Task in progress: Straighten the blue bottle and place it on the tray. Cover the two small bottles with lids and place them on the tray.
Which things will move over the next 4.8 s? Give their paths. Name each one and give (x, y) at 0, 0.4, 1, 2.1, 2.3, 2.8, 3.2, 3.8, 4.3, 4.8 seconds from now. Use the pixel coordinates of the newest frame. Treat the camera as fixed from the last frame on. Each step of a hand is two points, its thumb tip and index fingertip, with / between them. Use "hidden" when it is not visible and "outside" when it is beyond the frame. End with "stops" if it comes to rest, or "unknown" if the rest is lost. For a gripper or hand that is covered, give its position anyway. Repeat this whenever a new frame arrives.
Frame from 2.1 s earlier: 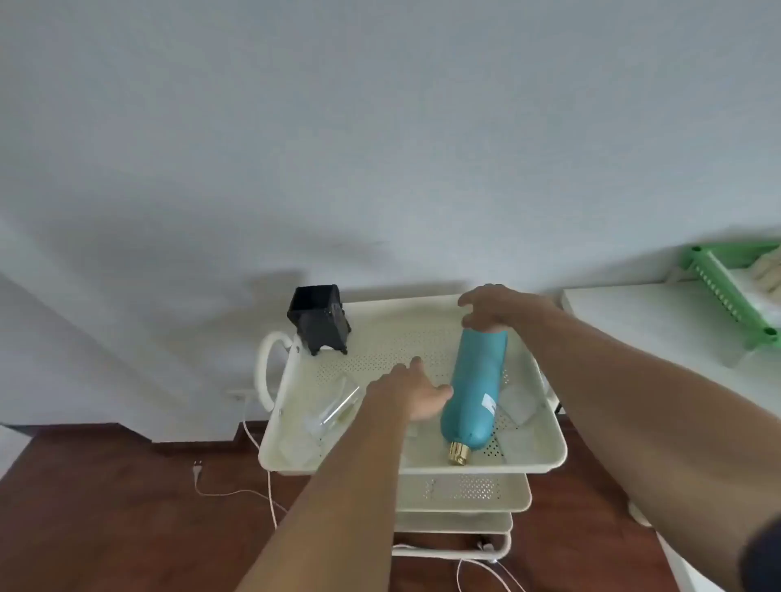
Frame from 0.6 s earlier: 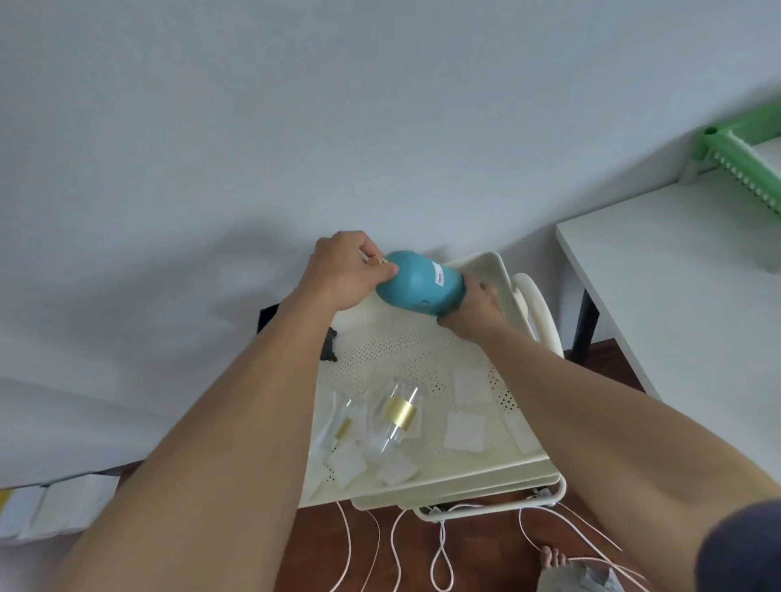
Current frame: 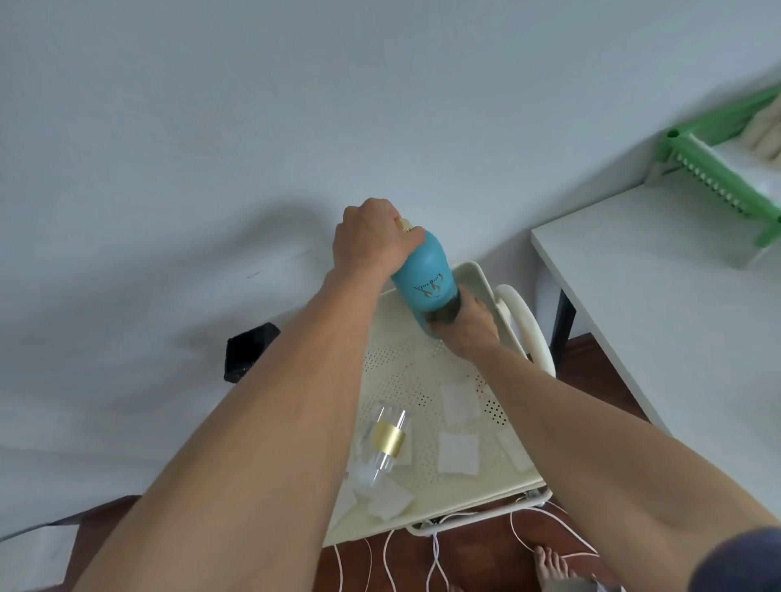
small clear bottle with gold band: (382, 447) (382, 447) (386, 439) (384, 370) stops
small clear bottle with yellow band: (318, 452) (318, 452) (318, 452) hidden hidden (324, 443) (324, 438) (331, 392) (343, 367) (328, 369)
left hand: (418, 226)/(397, 224) (390, 309)/(360, 289) (383, 489)/(353, 447) (388, 381)/(358, 340) (358, 408)/(331, 367) (305, 495)/(280, 458) (309, 487)/(278, 459) (320, 408)/(299, 389) (334, 367)/(318, 345) (327, 375)/(299, 348)
right hand: (424, 318)/(452, 291) (427, 339)/(450, 314) (385, 401)/(397, 406) (412, 371)/(410, 366) (398, 385)/(412, 393) (323, 430)/(329, 425) (320, 424)/(328, 421) (351, 396)/(358, 379) (350, 392)/(360, 382) (354, 401)/(363, 388)

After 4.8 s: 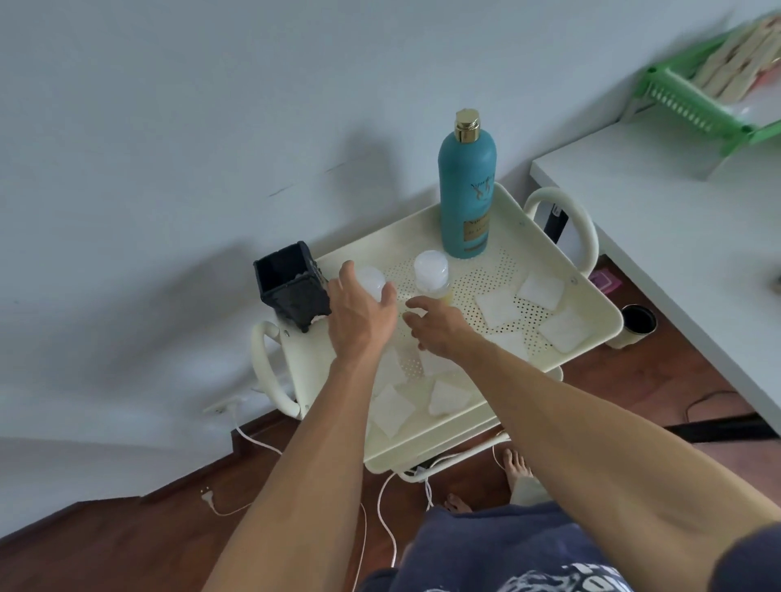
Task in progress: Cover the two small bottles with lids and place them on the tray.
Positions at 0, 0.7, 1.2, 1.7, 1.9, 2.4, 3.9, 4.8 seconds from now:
blue bottle with gold cap: (466, 189) (466, 189) (468, 186) (479, 179) (488, 175) stops
small clear bottle with gold band: (431, 276) (431, 276) (427, 267) (441, 234) (448, 228) stops
small clear bottle with yellow band: (371, 287) (375, 297) (375, 297) (375, 297) (375, 297) (375, 297) (399, 268) (410, 236)
left hand: (387, 280)/(349, 260) (430, 315)/(405, 304) (441, 283)/(409, 275) (447, 250)/(424, 244) (453, 244)/(432, 235) (449, 273)/(423, 242) (378, 274)/(384, 279) (396, 250)/(396, 253)
right hand: (404, 313)/(404, 305) (473, 270)/(476, 267) (470, 245)/(484, 233) (480, 238)/(497, 222) (485, 235)/(504, 225) (485, 236)/(501, 225) (415, 264)/(417, 273) (428, 238)/(424, 255)

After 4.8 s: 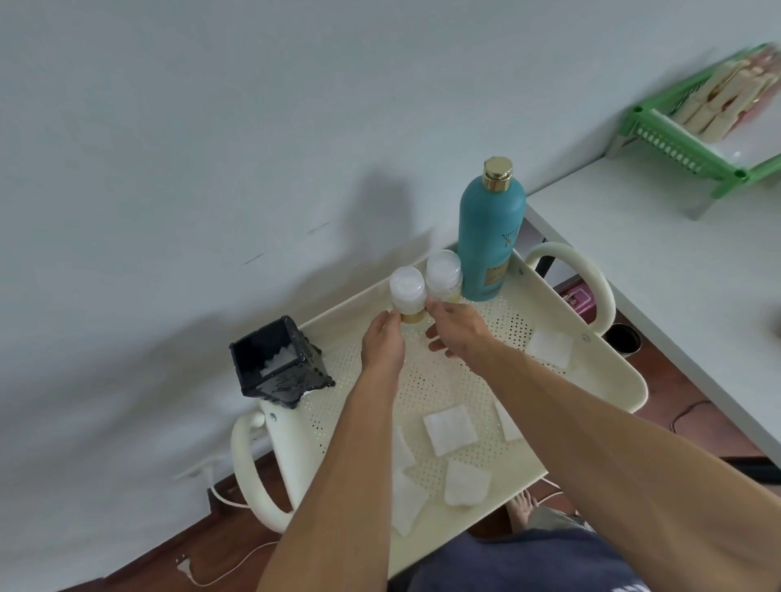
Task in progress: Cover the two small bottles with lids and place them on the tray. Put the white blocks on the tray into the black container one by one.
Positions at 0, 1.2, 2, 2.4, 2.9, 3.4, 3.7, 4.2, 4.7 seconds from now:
white square pad: hidden hidden (306, 372) (218, 374) (247, 349) (282, 345) (273, 352) stops
white square pad: (402, 450) (382, 458) (322, 341) (251, 355) (272, 357) hidden hidden hidden hidden
white square pad: (406, 502) (406, 502) (406, 502) (406, 502) (406, 502) (406, 502) (406, 502) (406, 502) (388, 497)
left hand: (395, 310)/(392, 309) (342, 479)/(339, 464) (291, 382)/(296, 380) (212, 382)/(214, 383) (231, 353)/(231, 357) (268, 350)/(264, 339) (244, 347)/(246, 330) (357, 501)/(347, 491) (343, 524)/(345, 517)
right hand: (429, 296)/(424, 311) (398, 447)/(392, 448) (337, 337)/(334, 341) (268, 346)/(261, 349) (274, 338)/(270, 321) (291, 353)/(278, 323) (298, 363)/(286, 318) (385, 483)/(381, 463) (404, 484)/(401, 477)

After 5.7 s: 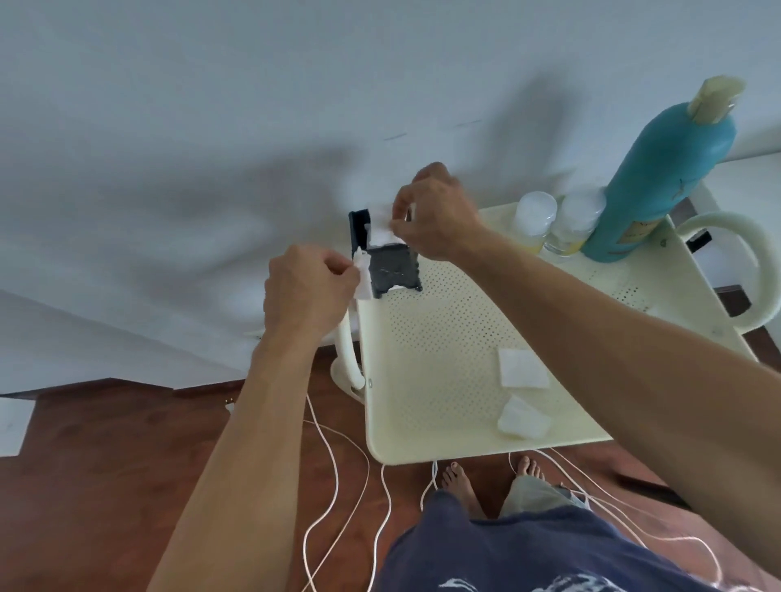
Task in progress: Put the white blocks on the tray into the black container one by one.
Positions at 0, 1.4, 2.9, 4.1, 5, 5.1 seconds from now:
white square pad: (362, 275) (398, 231) (397, 229) hidden hidden hidden
white square pad: (522, 367) (522, 367) (462, 239) hidden hidden hidden
white square pad: (522, 419) (522, 419) (470, 332) (394, 229) stops
left hand: (354, 263)/(358, 269) (392, 226)/(386, 217) (447, 316)/(456, 319) (383, 219)/(383, 220) (464, 270)/(458, 265) (493, 284)/(485, 278)
right hand: (397, 218)/(393, 217) (424, 246)/(426, 195) (485, 230)/(471, 234) (405, 241)/(407, 196) (499, 257)/(498, 221) (529, 268)/(528, 234)

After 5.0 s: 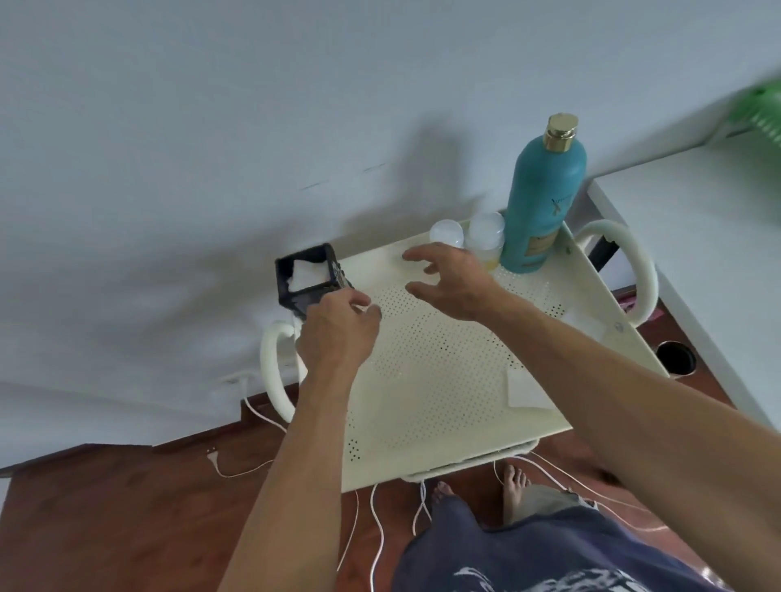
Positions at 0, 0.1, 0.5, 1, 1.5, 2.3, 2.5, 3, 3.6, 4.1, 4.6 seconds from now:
white square pad: hidden (522, 343) (522, 343) (468, 324) (408, 303) (254, 298) (262, 285) (317, 266) (305, 268) stops
white square pad: (583, 325) (583, 325) (546, 314) (496, 299) (444, 284) (328, 274) (299, 272) hidden hidden hidden hidden
white square pad: hidden hidden (593, 389) (593, 389) (593, 389) (593, 389) (593, 389) (593, 389) (593, 389) (593, 389) (524, 347)
left hand: (373, 301)/(370, 296) (403, 310)/(398, 305) (520, 331)/(505, 316) (524, 339)/(518, 336) (398, 298)/(397, 297) (243, 292)/(244, 293) (251, 275)/(250, 275) (319, 262)/(311, 262) (339, 285)/(328, 271) (521, 382)/(515, 359) (517, 383)/(516, 380)
right hand: (404, 284)/(402, 252) (434, 291)/(432, 260) (538, 322)/(535, 300) (575, 335)/(562, 330) (445, 267)/(435, 265) (287, 266)/(280, 270) (285, 233)/(280, 240) (320, 276)/(316, 240) (387, 279)/(387, 252) (548, 354)/(548, 337) (588, 373)/(579, 370)

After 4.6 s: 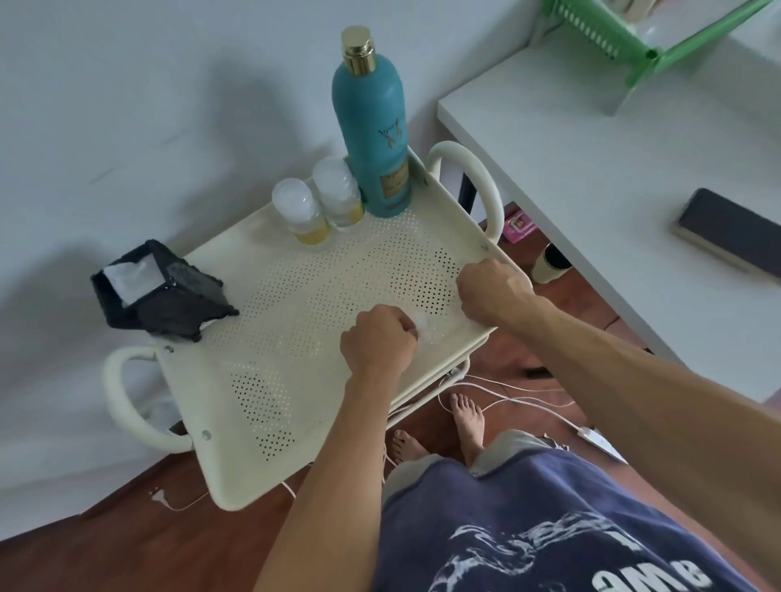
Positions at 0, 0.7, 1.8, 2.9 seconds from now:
white square pad: (419, 323) (208, 288) (152, 271) (139, 277)
white square pad: (403, 294) (265, 258) hidden hidden
left hand: (412, 327)/(411, 324) (177, 292)/(187, 287) (129, 276)/(132, 275) (347, 330)/(302, 304)
right hand: (472, 297)/(465, 297) (256, 235)/(255, 237) (170, 285)/(145, 245) (367, 312)/(352, 270)

